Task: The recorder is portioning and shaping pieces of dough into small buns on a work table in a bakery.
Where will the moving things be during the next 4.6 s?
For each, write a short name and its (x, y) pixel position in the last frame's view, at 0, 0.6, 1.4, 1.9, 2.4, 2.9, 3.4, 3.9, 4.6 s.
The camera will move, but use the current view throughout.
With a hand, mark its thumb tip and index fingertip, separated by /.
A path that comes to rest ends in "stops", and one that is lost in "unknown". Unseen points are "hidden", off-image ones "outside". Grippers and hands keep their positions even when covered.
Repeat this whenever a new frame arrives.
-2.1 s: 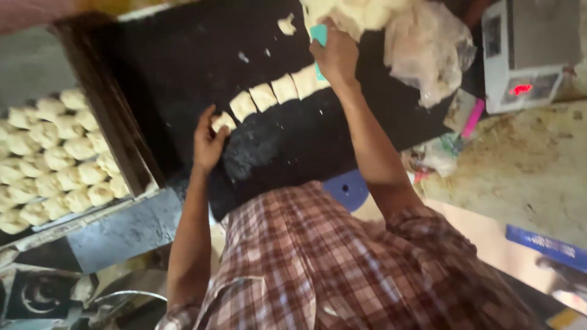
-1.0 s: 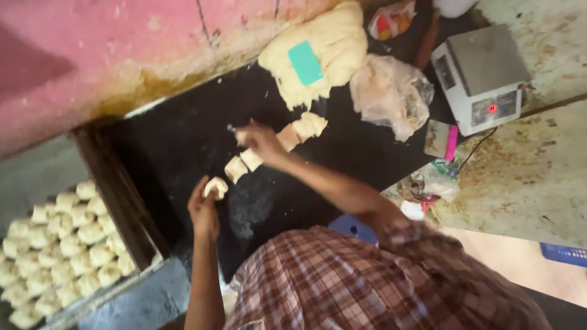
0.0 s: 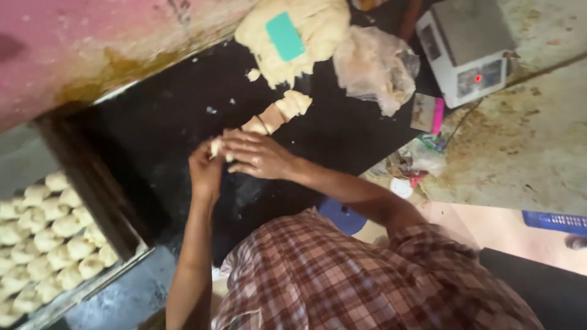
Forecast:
small dough piece: (217, 147) (229, 146) (214, 153) (209, 172) outside (1, 264) stops
small dough piece: (219, 153) (219, 153) (219, 153) (219, 153) (219, 153) (198, 174) hidden hidden (185, 150)
left hand: (224, 148)/(223, 138) (234, 150)/(228, 142) (204, 155)/(204, 141) (191, 186)/(196, 174) outside (199, 179)/(193, 165) unknown
right hand: (234, 165)/(223, 148) (239, 145)/(236, 138) (244, 150)/(239, 139) (216, 166)/(204, 161) (245, 165)/(243, 155) (208, 136)/(206, 116) (282, 98)/(276, 91) (284, 90)/(285, 83) (195, 157)/(191, 145)

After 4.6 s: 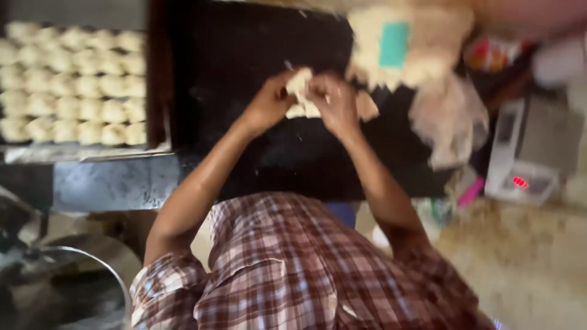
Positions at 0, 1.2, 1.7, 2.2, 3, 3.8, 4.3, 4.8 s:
small dough piece: (299, 82) (310, 98) (302, 97) (295, 104) hidden hidden hidden hidden
small dough piece: (295, 110) (295, 110) (295, 110) (295, 110) (295, 110) (307, 100) (308, 107) (315, 100)
left hand: (296, 95)/(303, 69) (305, 95)/(307, 89) (297, 109)/(308, 93) (291, 116)/(305, 98) (96, 46)/(104, 45) (301, 114)/(305, 106) (304, 118)/(309, 107) (300, 110)/(301, 104)
right hand: (306, 92)/(309, 81) (317, 106)/(318, 90) (309, 97)/(312, 82) (299, 108)/(301, 94) (323, 136)/(322, 125) (304, 107)/(309, 89) (315, 110)/(312, 102) (313, 108)/(312, 96)

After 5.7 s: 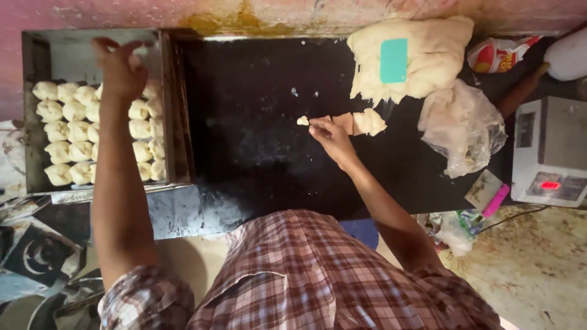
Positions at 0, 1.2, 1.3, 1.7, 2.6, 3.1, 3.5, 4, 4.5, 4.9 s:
small dough piece: (135, 62) (159, 77) stops
small dough piece: (320, 123) (274, 117) (276, 109) (296, 117) (297, 119) (293, 122) (284, 119) (230, 106) (164, 89) (164, 89)
small dough piece: (343, 123) (343, 123) (343, 123) (343, 123) (343, 123) (343, 123) (343, 123) (338, 128) (317, 120) (316, 118)
left hand: (148, 67)/(147, 48) (258, 125)/(262, 109) (263, 117)/(266, 101) (288, 115)/(289, 101) (288, 120)/(290, 112) (284, 118)/(295, 107) (286, 125)/(292, 113) (126, 83)/(118, 65) (306, 126)/(311, 104) (305, 130)/(313, 114)
right hand: (311, 130)/(310, 122) (331, 120)/(327, 115) (315, 120)/(312, 111) (295, 116)/(293, 103) (305, 125)/(303, 109) (296, 110)/(293, 98) (289, 121)/(289, 105) (334, 129)/(334, 123) (323, 120)/(316, 111) (315, 123)/(314, 106)

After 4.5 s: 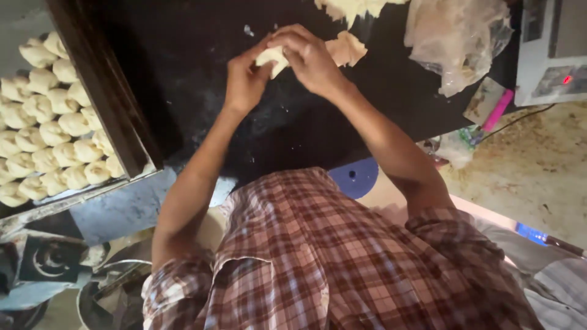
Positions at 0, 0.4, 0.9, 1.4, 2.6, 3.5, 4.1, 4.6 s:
small dough piece: (272, 60) (266, 59) (244, 58) (250, 72) hidden hidden hidden hidden
small dough piece: (338, 51) (338, 51) (338, 51) (338, 51) (338, 51) (290, 53) (258, 48) (265, 64)
left hand: (268, 70)/(267, 39) (267, 75)/(270, 52) (256, 64)/(253, 49) (256, 71)/(260, 49) (35, 72)/(7, 75) (278, 65)/(284, 46) (266, 62)/(261, 42) (266, 66)/(275, 56)
right hand: (288, 57)/(276, 47) (276, 63)/(269, 41) (274, 75)/(272, 47) (268, 66)/(259, 47) (320, 78)/(321, 65) (293, 67)/(288, 52) (295, 78)/(292, 55) (282, 79)/(276, 63)

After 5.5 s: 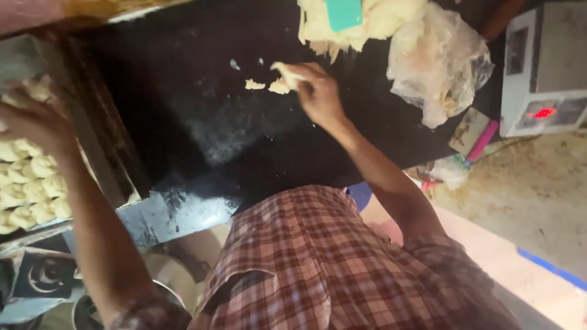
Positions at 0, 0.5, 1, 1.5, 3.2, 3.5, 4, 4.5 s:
green plastic dough scraper: (344, 13) (344, 13) (344, 13) (344, 13) (344, 13) outside (314, 76) (352, 80)
small dough piece: (289, 73) (239, 83) (258, 87) (258, 90) hidden hidden hidden hidden
left hand: (45, 80)/(8, 84) (245, 90)/(244, 67) (254, 92)/(258, 74) (265, 100)/(266, 84) (3, 66)/outside (220, 121)/(213, 97) (214, 121)/(207, 101) outside
right hand: (297, 79)/(287, 62) (247, 83)/(240, 72) (263, 87)/(259, 74) (268, 90)/(263, 77) (279, 99)/(274, 90) outside (305, 99)/(314, 65) (401, 42)/(370, 46)

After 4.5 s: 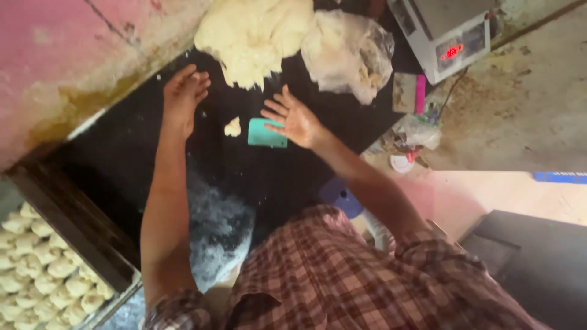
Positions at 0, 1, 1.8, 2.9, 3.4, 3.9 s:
green plastic dough scraper: (267, 132) (255, 144) (154, 71) (234, 116) (219, 79) (232, 84)
long strip of dough: hidden hidden hidden (202, 112) (203, 120) (205, 169)
left hand: (198, 75)/(195, 65) (189, 110)/(160, 100) (200, 186)/(182, 177) (202, 192)/(186, 182) (192, 98)/(167, 91) (195, 193)/(184, 178)
right hand: (287, 87)/(270, 95) (249, 130)/(263, 112) (173, 77)/(157, 53) (213, 101)/(209, 99) (213, 72)/(231, 52) (220, 180)/(203, 148)

